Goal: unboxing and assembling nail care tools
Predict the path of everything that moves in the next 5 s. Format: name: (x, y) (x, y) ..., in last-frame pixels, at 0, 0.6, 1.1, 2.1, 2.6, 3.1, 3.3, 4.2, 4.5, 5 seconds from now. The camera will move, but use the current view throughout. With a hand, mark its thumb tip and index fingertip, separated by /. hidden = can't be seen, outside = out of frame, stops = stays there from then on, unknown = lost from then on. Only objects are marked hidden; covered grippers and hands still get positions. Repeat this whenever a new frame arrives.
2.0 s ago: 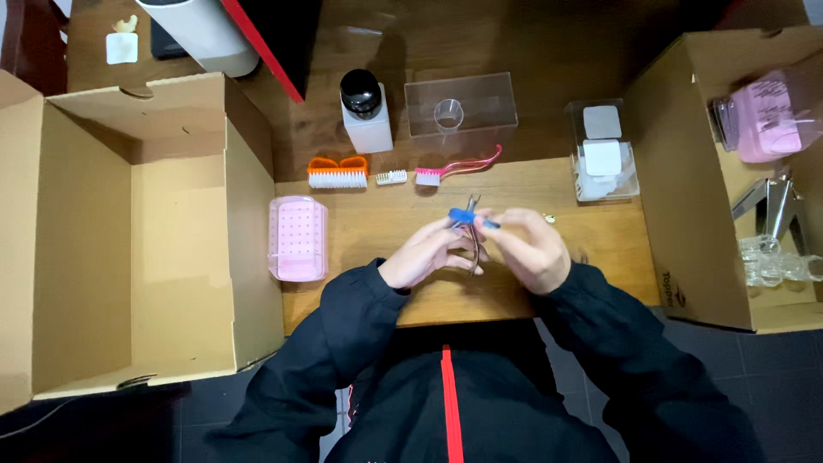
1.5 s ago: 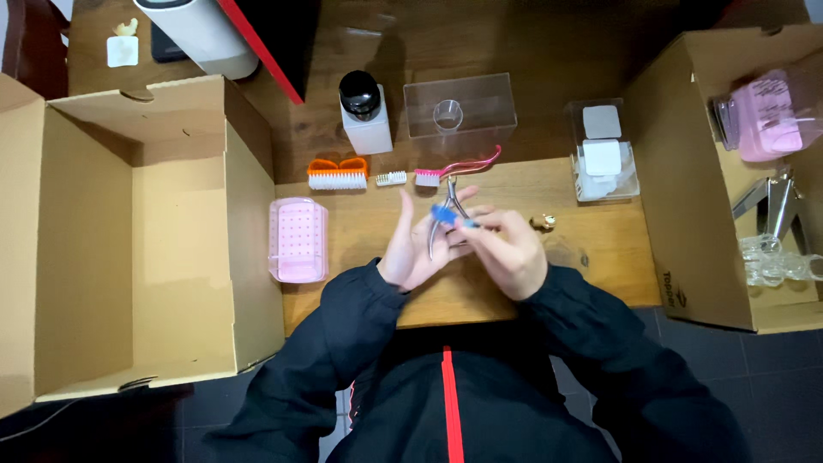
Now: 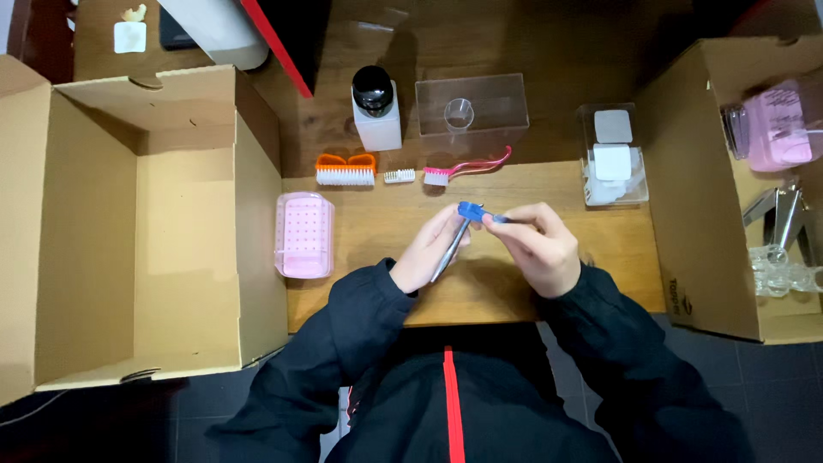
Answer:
metal cuticle nippers: (455, 242) (457, 240) (455, 237) (454, 224) (453, 230) (453, 231) (451, 237) (462, 205) (463, 205) (457, 201)
blue nail brush: (477, 213) (472, 214) (467, 218) (454, 240) (448, 252) (445, 267) (463, 231) (499, 222) (486, 212) (512, 232)
left hand: (458, 215)/(478, 217) (457, 212)/(467, 217) (452, 210)/(459, 217) (451, 206)/(460, 210) (454, 209)/(464, 215) (453, 208)/(461, 215) (454, 209)/(462, 215) (454, 207)/(475, 193) (457, 207)/(475, 197) (451, 204)/(460, 179)
right hand: (496, 231)/(487, 230) (492, 232)/(484, 232) (486, 242)/(477, 240) (478, 252)/(469, 254) (476, 263)/(466, 265) (469, 273)/(461, 275) (483, 248)/(474, 248) (512, 233)/(504, 235) (504, 227)/(494, 228) (531, 242)/(523, 238)

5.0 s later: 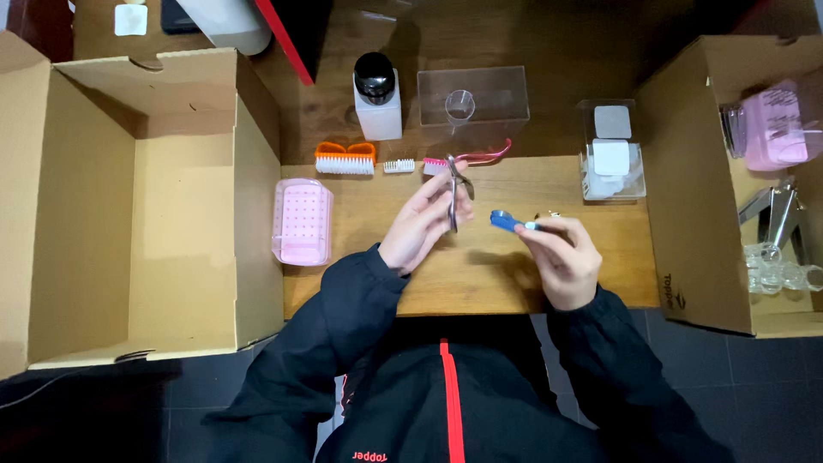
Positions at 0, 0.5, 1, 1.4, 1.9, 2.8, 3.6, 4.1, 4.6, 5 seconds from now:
metal cuticle nippers: (455, 190) (477, 209) (476, 207) (478, 211) (469, 199) (468, 211) (460, 197) (462, 192) (467, 207) (456, 188)
blue nail brush: (509, 223) (497, 185) (506, 196) (500, 191) (501, 201) (526, 185) (489, 216) (509, 194) (485, 190) (500, 214)
left hand: (449, 193)/(459, 168) (461, 214)/(482, 201) (463, 216)/(479, 195) (466, 222)/(481, 197) (464, 213)/(471, 182) (475, 219)/(467, 192) (457, 195)/(461, 182) (454, 194)/(466, 174) (460, 202)/(467, 190) (445, 188)/(453, 175)
right hand: (527, 233)/(520, 228) (512, 197)/(506, 200) (511, 209)/(530, 178) (497, 208)/(508, 189) (498, 216)/(510, 201) (522, 198)/(535, 186) (495, 228)/(494, 222) (511, 211)/(507, 203) (488, 204)/(494, 185) (498, 225)/(505, 210)

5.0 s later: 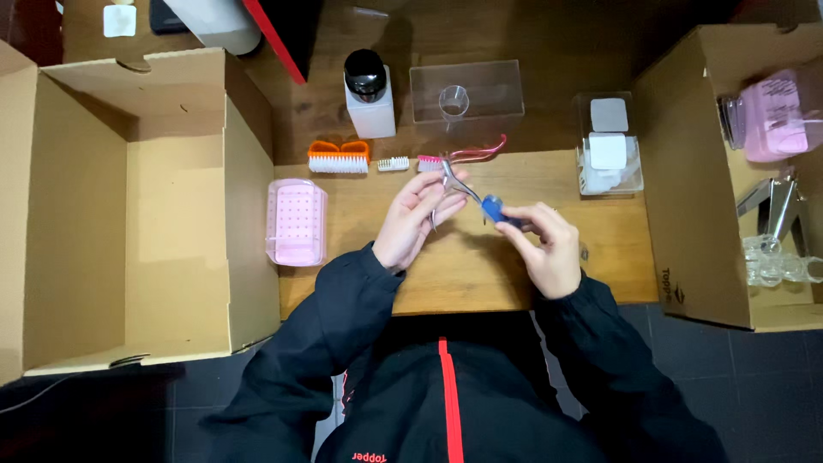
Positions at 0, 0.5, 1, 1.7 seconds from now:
metal cuticle nippers: (453, 186) (440, 176) (454, 185) (459, 203)
blue nail brush: (498, 212) (495, 243) (462, 210) (479, 207)
right hand: (496, 223)/(502, 207) (496, 250)/(498, 237) (461, 225)/(470, 211) (483, 219)/(488, 200)

